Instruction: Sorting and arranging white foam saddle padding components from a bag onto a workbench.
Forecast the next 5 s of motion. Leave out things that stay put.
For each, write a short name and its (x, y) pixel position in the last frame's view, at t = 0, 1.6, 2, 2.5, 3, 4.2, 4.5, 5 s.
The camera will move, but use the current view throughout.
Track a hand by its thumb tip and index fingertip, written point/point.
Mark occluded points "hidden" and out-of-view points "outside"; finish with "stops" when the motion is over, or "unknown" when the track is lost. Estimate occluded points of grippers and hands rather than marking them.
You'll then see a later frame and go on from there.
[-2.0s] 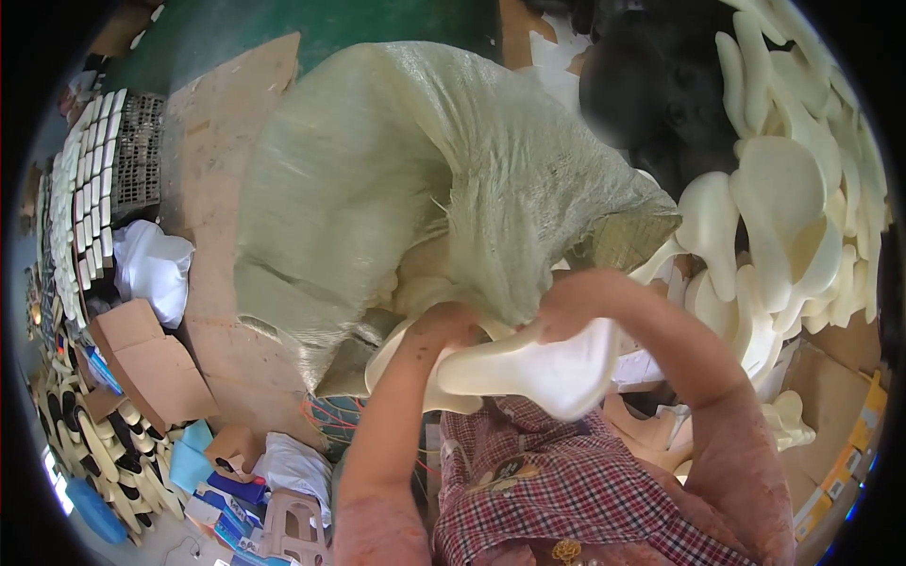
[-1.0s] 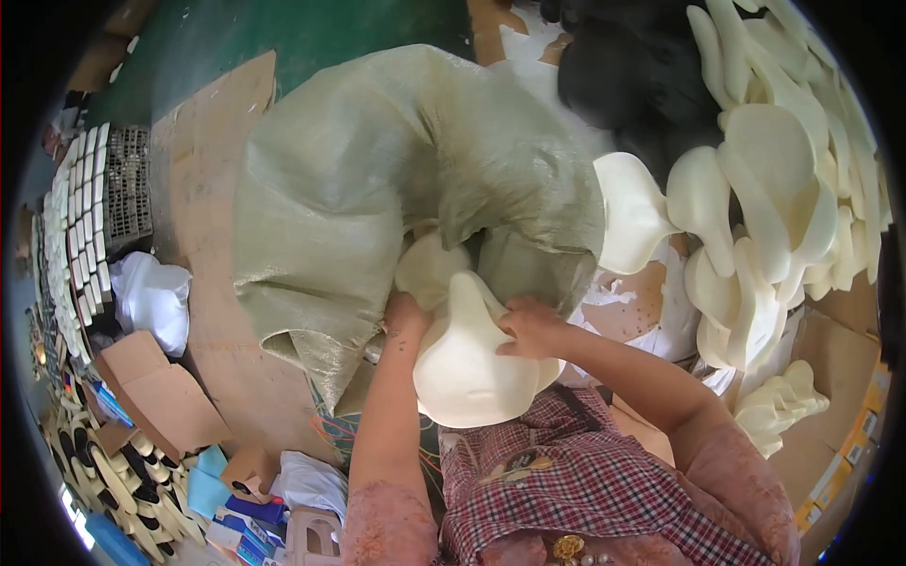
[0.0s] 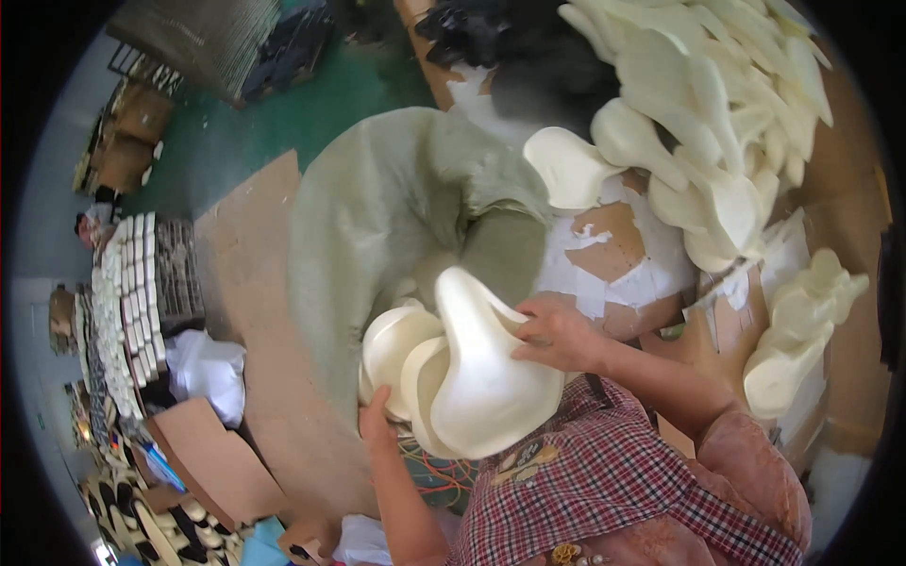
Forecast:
bunch of white foam saddle pads: (460, 371) (844, 377) (827, 375) (811, 362) (833, 353) (839, 359) (833, 349) (834, 368)
left hand: (383, 389)/(371, 379) (839, 352)/(847, 337) (820, 326)/(825, 307) (825, 335)/(817, 326) (838, 325)/(841, 314) (810, 381)/(805, 366) (797, 377)/(791, 362) (816, 354)/(826, 335)
right hand: (518, 355)/(522, 340) (837, 407)/(841, 404) (811, 418)/(808, 416) (813, 397)/(808, 400) (829, 376)/(834, 371) (825, 363)/(831, 360) (797, 420)/(792, 423) (741, 477)/(737, 479)

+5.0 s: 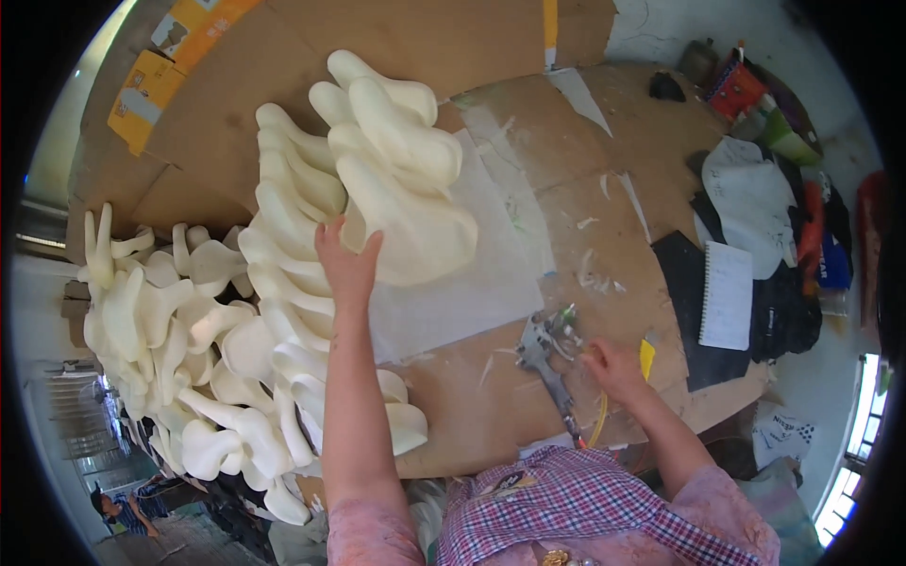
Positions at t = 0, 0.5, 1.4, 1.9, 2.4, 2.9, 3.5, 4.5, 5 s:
green woven sack: hidden outside outside outside (348, 559) (356, 555) outside (363, 556) (356, 561)
bunch of white foam saddle pads: (396, 170) (367, 189) stops
bunch of white foam saddle pads: hidden hidden hidden hidden hidden hidden outside (408, 559) outside
left hand: (376, 237)/(344, 219) (296, 477)/(290, 470) outside outside outside outside outside outside outside
right hand: (582, 367)/(593, 356) (623, 342)/(617, 337) (409, 563)/(400, 564) (391, 546)/(394, 545) (441, 524)/(438, 514) (443, 524)/(432, 517) outside outside/(376, 565) outside

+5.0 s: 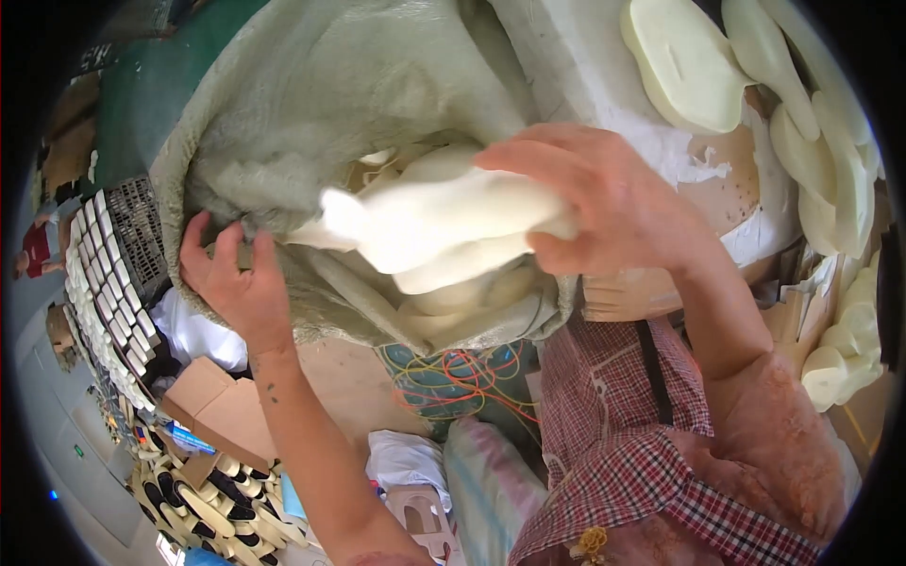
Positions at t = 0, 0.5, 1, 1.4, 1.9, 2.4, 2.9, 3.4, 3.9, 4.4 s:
green woven sack: (368, 156) (399, 124) (369, 90) (346, 124) (440, 147) stops
bunch of white foam saddle pads: (446, 226) (470, 210) (483, 301) (548, 307) (620, 404) (837, 449) (837, 403) stops
left hand: (257, 234)/(243, 228) (345, 169)/(341, 140) (297, 221)/(284, 214) (440, 339)/(424, 331) (387, 386)/(306, 345) (654, 316)/(636, 281) (650, 342)/(641, 328) (489, 274)/(489, 259) (486, 271)/(472, 231) (472, 264)/(447, 239)
right hand: (541, 232)/(497, 164) (550, 230)/(515, 170) (633, 368)/(586, 251) (637, 418)/(660, 376) (737, 461)/(787, 410) unknown

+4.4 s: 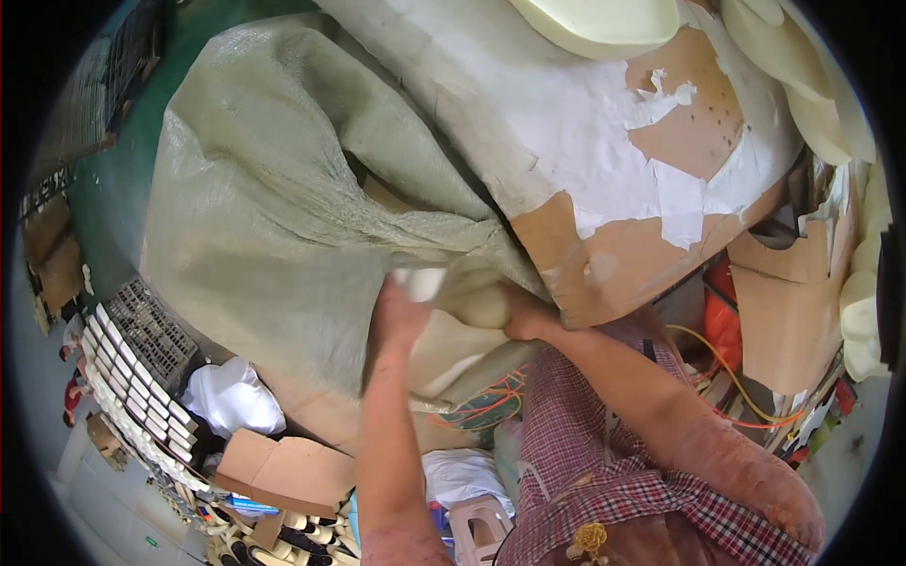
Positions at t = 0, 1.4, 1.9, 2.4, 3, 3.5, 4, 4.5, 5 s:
pair of white foam saddle pads: (432, 318) (852, 426) (864, 385) (850, 385) (864, 365) (864, 358) hidden (845, 332) hidden
white foam saddle pad: (481, 300) hidden (845, 384) stops
metal spray gun: hidden hidden (806, 336) (813, 415) (792, 458) (772, 512) (771, 519) (788, 497) (773, 509)
left hand: (429, 305)/(399, 284) (846, 453)/(865, 379) unknown
right hand: (503, 325)/(494, 287) (862, 390)/(870, 374) (812, 360)/(827, 353) (823, 436)/(835, 419) (802, 490)/(816, 473) (782, 538)/(798, 527) (776, 551)/(793, 536) (792, 533)/(809, 514) (784, 537)/(795, 521)

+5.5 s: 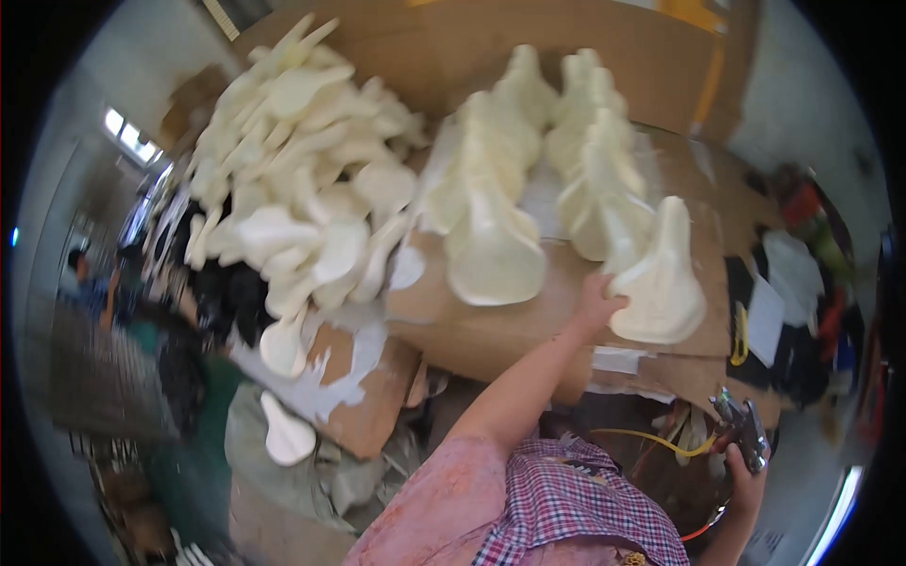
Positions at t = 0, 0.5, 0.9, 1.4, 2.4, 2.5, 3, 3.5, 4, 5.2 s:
white foam saddle pad: (658, 283) (233, 84) hidden hidden hidden hidden hidden hidden hidden hidden
metal spray gun: (740, 429) (660, 366) (535, 355) (379, 382) (638, 408) (643, 403) (649, 345) (594, 308) (558, 275) (585, 184)
white foam saddle pad: (287, 432) (287, 432) (287, 432) (289, 427) (224, 311) (224, 311) (224, 311) hidden hidden hidden
white foam saddle pad: hidden hidden hidden hidden (466, 199) (466, 199) (490, 223) (317, 37) (330, 101) (330, 101)
left hand: (621, 301)/(612, 275) (287, 245)/(296, 234) (311, 434)/(316, 441) (297, 447)/(302, 456) (463, 276)/(453, 259) (459, 274)/(449, 261) (449, 234)/(448, 227) (286, 118)/(280, 116) (453, 221)/(448, 208) (473, 177)/(467, 167)
right hand: (731, 447)/(739, 413) (650, 392)/(651, 346) (531, 381)/(526, 349) (378, 405)/(376, 373) (614, 443)/(637, 380) (618, 442)/(635, 381) (638, 372)/(647, 326) (583, 332)/(592, 287) (536, 302)/(561, 251) (567, 204)/(583, 169)

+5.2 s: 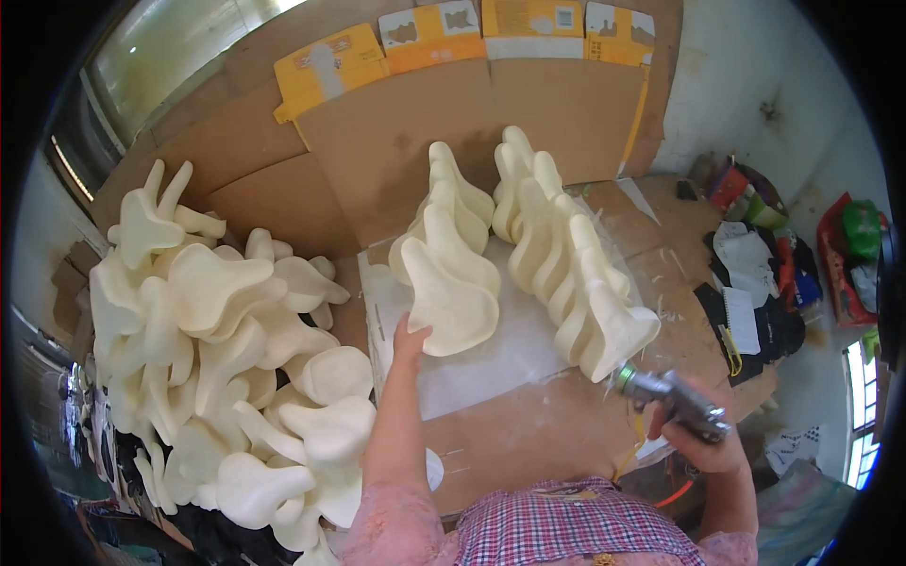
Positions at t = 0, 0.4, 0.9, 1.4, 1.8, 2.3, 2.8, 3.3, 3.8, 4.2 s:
metal spray gun: (674, 402) (677, 347) (632, 380) (609, 353) (635, 307) (627, 322) (623, 299) (600, 325) (670, 422) (755, 453)
white foam saddle pad: (450, 304) (383, 291) hidden hidden hidden hidden hidden hidden hidden hidden
white foam saddle pad: hidden hidden hidden (442, 250) (365, 235) hidden hidden hidden hidden hidden
white foam saddle pad: (460, 184) (460, 184) (460, 184) (460, 184) (460, 184) (460, 184) (460, 184) (435, 201) (61, 232) hidden
left hand: (431, 327)/(415, 312) (370, 322)/(362, 312) (440, 283)/(426, 267) (407, 253)/(392, 241) (345, 261)/(336, 256) (436, 249)/(423, 233) (371, 208)/(361, 210) (391, 218)/(385, 218) (330, 323)/(331, 309) (518, 323)/(514, 318)
right hand: (664, 431)/(664, 379) (663, 382)/(667, 329) (623, 406)/(625, 365) (607, 379)/(607, 334) (625, 337)/(631, 291) (620, 348)/(624, 308) (612, 323)/(617, 285) (590, 350)/(592, 314) (664, 445)/(664, 396) (746, 474)/(751, 438)

